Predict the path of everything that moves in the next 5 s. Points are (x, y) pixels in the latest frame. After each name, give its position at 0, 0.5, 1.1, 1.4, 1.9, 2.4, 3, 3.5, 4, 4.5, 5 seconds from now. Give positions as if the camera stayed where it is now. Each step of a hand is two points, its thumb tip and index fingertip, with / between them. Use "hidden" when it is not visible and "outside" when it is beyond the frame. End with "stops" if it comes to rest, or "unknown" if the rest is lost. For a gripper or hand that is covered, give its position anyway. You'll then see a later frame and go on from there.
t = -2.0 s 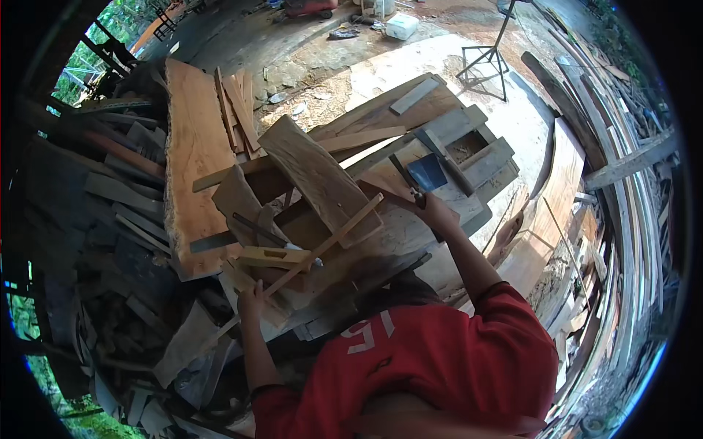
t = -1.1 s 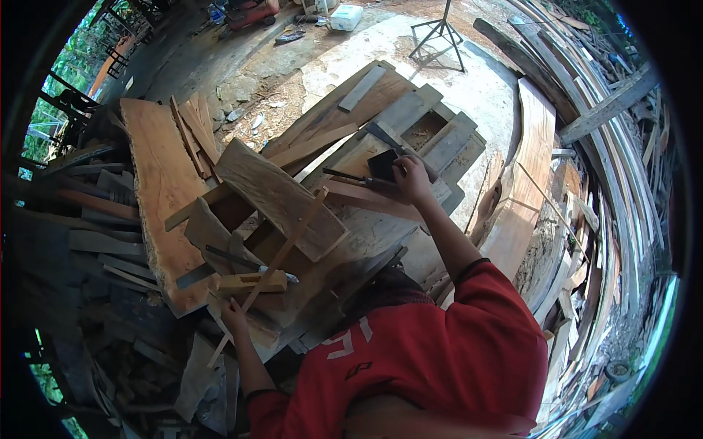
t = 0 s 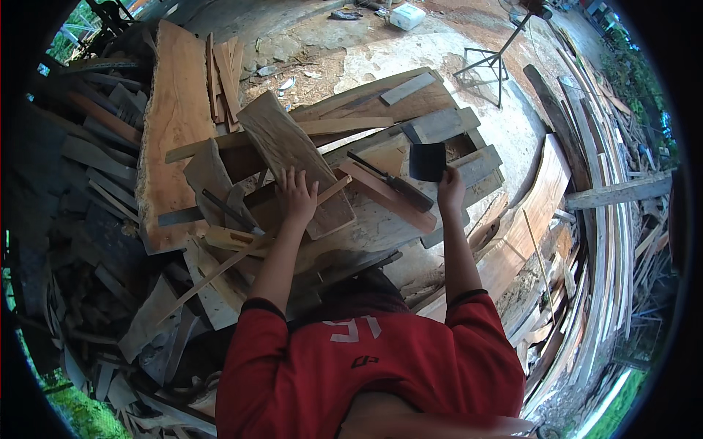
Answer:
long thin wooden strip: (253, 246) (253, 246) (253, 246) (250, 254) (234, 255) (209, 262) (199, 269) (192, 288) (185, 285) (173, 296) (157, 300)
dark metal card scraper: (427, 161) (351, 185) (333, 175) (335, 174) (333, 175) (305, 181) (286, 182) (289, 178) (283, 183) (311, 167) (293, 173)
left hand: (314, 183)/(302, 172) (305, 182)/(296, 167) (254, 183)/(258, 180) (171, 290)/(157, 305) (146, 318)/(158, 306) (106, 342)/(127, 331) (121, 406)/(132, 378) (113, 395)/(134, 374) (103, 385)/(117, 366) (102, 370)/(121, 359) (106, 355)/(119, 339)
right hand: (445, 173)/(446, 166) (368, 194)/(365, 182) (327, 200)/(335, 181) (330, 195)/(333, 176) (328, 195)/(329, 178) (304, 203)/(298, 190) (295, 208)/(286, 193) (299, 193)/(292, 181) (297, 200)/(289, 185) (313, 188)/(304, 176) (303, 189)/(292, 179)

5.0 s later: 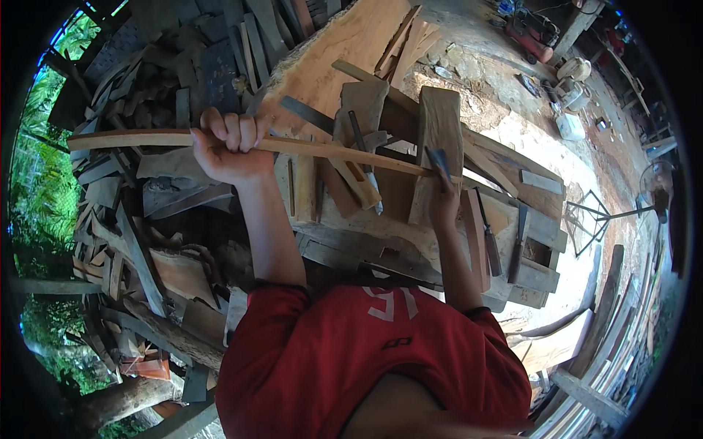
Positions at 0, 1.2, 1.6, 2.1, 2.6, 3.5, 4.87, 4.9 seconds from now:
long thin wooden strip: (286, 145) (290, 142) (294, 140) (303, 131) (302, 134) (306, 128) (325, 165) (324, 166)
dark metal card scraper: (438, 165) (445, 167) (442, 166) (460, 171) (438, 160) (464, 174) (393, 148) (393, 148)
left hand: (188, 135)/(218, 137) (181, 131)/(217, 134) (183, 129)/(220, 134) (192, 106)/(221, 123) (188, 133)/(216, 124) (193, 93)/(216, 84) (159, 198)/(200, 197) (159, 200)/(202, 197)
right hand: (436, 181)/(436, 167) (441, 182)/(441, 168) (441, 185)/(442, 179) (460, 177)/(456, 182) (440, 178)/(440, 171) (460, 180)/(467, 174) (391, 184)/(389, 159) (390, 186)/(387, 160)

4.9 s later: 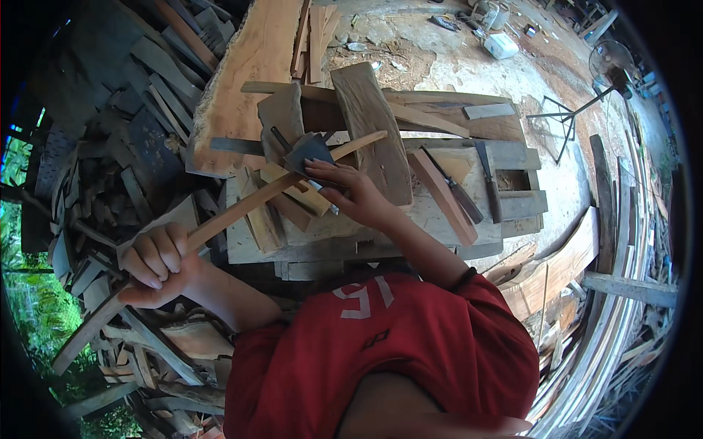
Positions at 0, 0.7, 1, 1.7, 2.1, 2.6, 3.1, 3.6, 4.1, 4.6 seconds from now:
long thin wooden strip: (244, 205) (251, 212) (248, 212) (257, 218) (242, 206) (217, 205) (194, 219) (187, 212) (194, 206) (202, 238)
dark metal card scraper: (309, 153) (329, 146) (314, 152) (314, 158) (344, 144) (333, 132) (328, 133) (363, 125) (381, 124) (324, 147)
left hand: (119, 304)/(152, 284) (145, 337)/(163, 313) (140, 334)/(161, 310) (149, 335)/(165, 316) (130, 317)/(150, 293) (120, 304)/(142, 280) (126, 301)/(150, 274) (120, 283)/(147, 254) (115, 279)/(143, 250) (132, 315)/(164, 283)
right hand: (322, 189)/(309, 167) (344, 157)/(341, 153) (322, 183)/(314, 163) (333, 186)/(321, 172) (350, 173)/(341, 158) (345, 161)/(335, 148) (341, 164)/(329, 154) (374, 147)/(364, 136) (386, 143)/(379, 132) (345, 173)/(334, 155)

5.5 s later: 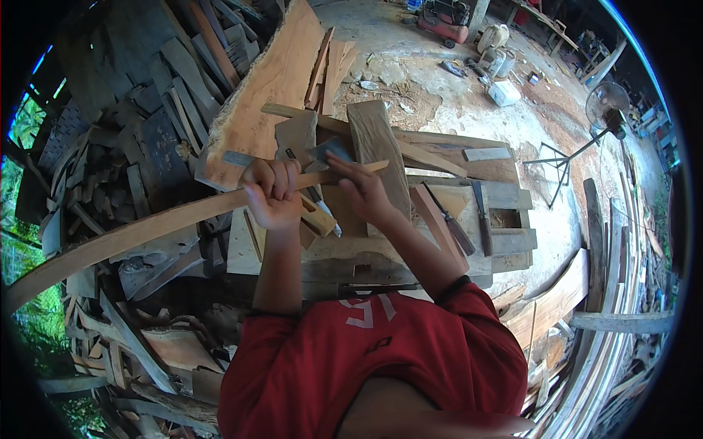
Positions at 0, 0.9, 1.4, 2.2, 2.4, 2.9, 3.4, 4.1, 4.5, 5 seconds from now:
long thin wooden strip: (236, 199) (231, 202) (242, 198) (244, 183) (234, 190) (232, 191) (224, 205) (223, 214) (233, 212) (227, 199)
dark metal card scraper: (331, 154) (329, 159) (333, 160) (328, 157) (377, 157) (381, 155) (377, 159) (379, 160) (345, 164) (345, 162)
left hand: (236, 193)/(265, 192) (242, 165)/(255, 194) (237, 167)/(253, 194) (223, 154)/(237, 181) (221, 162)/(235, 188) (222, 162)/(238, 188) (219, 176)/(237, 198) (223, 186)/(238, 207) (211, 228)/(250, 213) (220, 231)/(258, 206)
right hand: (339, 185)/(329, 166) (341, 187)/(332, 174) (344, 187)/(337, 175) (341, 176)/(337, 169) (383, 165)/(383, 163) (380, 169)/(377, 163) (375, 176)/(372, 166) (385, 173)/(385, 169) (350, 185)/(350, 173) (351, 181)/(350, 172)

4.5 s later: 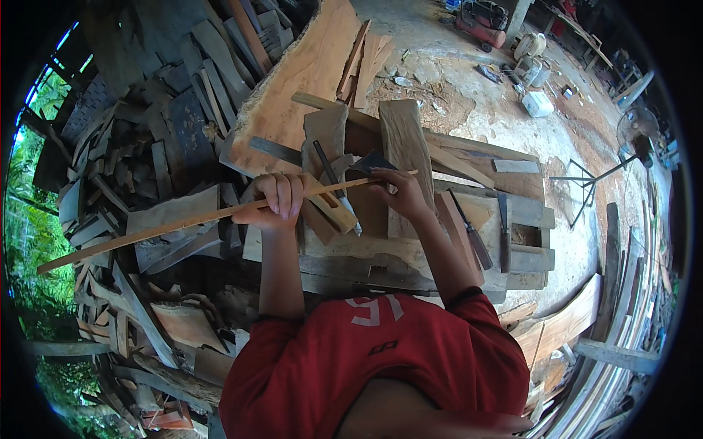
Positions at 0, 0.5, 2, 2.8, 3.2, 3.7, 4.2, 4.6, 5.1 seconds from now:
long thin wooden strip: (253, 205) (248, 193) (250, 201) (255, 199) (258, 193) (265, 179) (321, 212) (329, 218) (339, 221)
dark metal card scraper: (372, 164) (372, 162) (376, 166) (417, 166) (415, 166) (480, 164) (505, 209) (478, 188) (389, 172)
left hand: (229, 220)/(271, 207) (237, 225)/(279, 202) (241, 184)/(274, 198) (246, 174)/(267, 199) (248, 167)/(267, 194) (235, 163)/(247, 170) (278, 203)/(287, 206) (302, 214)/(304, 216) (314, 220)/(315, 220)
right hand: (376, 186)/(376, 173) (377, 182)/(376, 172) (376, 190)/(375, 181) (418, 178)/(416, 183) (413, 180)/(416, 180) (488, 173)/(482, 172) (519, 215)/(512, 215) (493, 193)/(485, 196) (393, 179)/(400, 184)

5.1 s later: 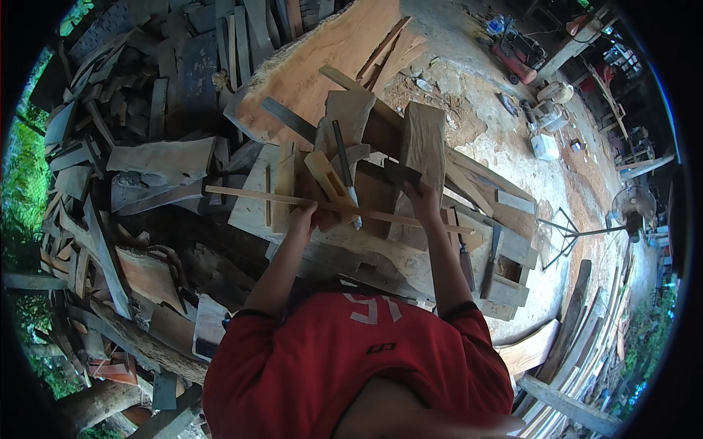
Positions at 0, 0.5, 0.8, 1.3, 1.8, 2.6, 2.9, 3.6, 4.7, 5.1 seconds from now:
long thin wooden strip: (338, 209) (342, 210) (355, 219) (358, 226) (359, 202) (350, 206) (351, 208) (345, 214) stops
dark metal card scraper: (402, 175) (470, 203) (501, 257) (475, 246) stops
chisel with dark wooden handle: (462, 250) (462, 250) (462, 250) (462, 250) (480, 253) (480, 248) (502, 244) (525, 235) (522, 205) (519, 203)
left hand: (314, 201)/(314, 202) (301, 199)/(295, 216) (334, 166)/(326, 176) (407, 251)/(417, 238) (418, 209)/(415, 188) (418, 190)/(413, 174) (419, 190)/(413, 168) (414, 202)/(412, 178) (425, 212)/(416, 181) (425, 212)/(416, 181)
right hand: (407, 184)/(411, 190) (468, 208)/(468, 211) (498, 258)/(494, 263) (461, 253)/(469, 245) (454, 280)/(461, 275) (455, 280)/(462, 273) (476, 273)/(485, 268) (496, 235)/(500, 239) (509, 203)/(512, 206) (513, 202)/(515, 205)

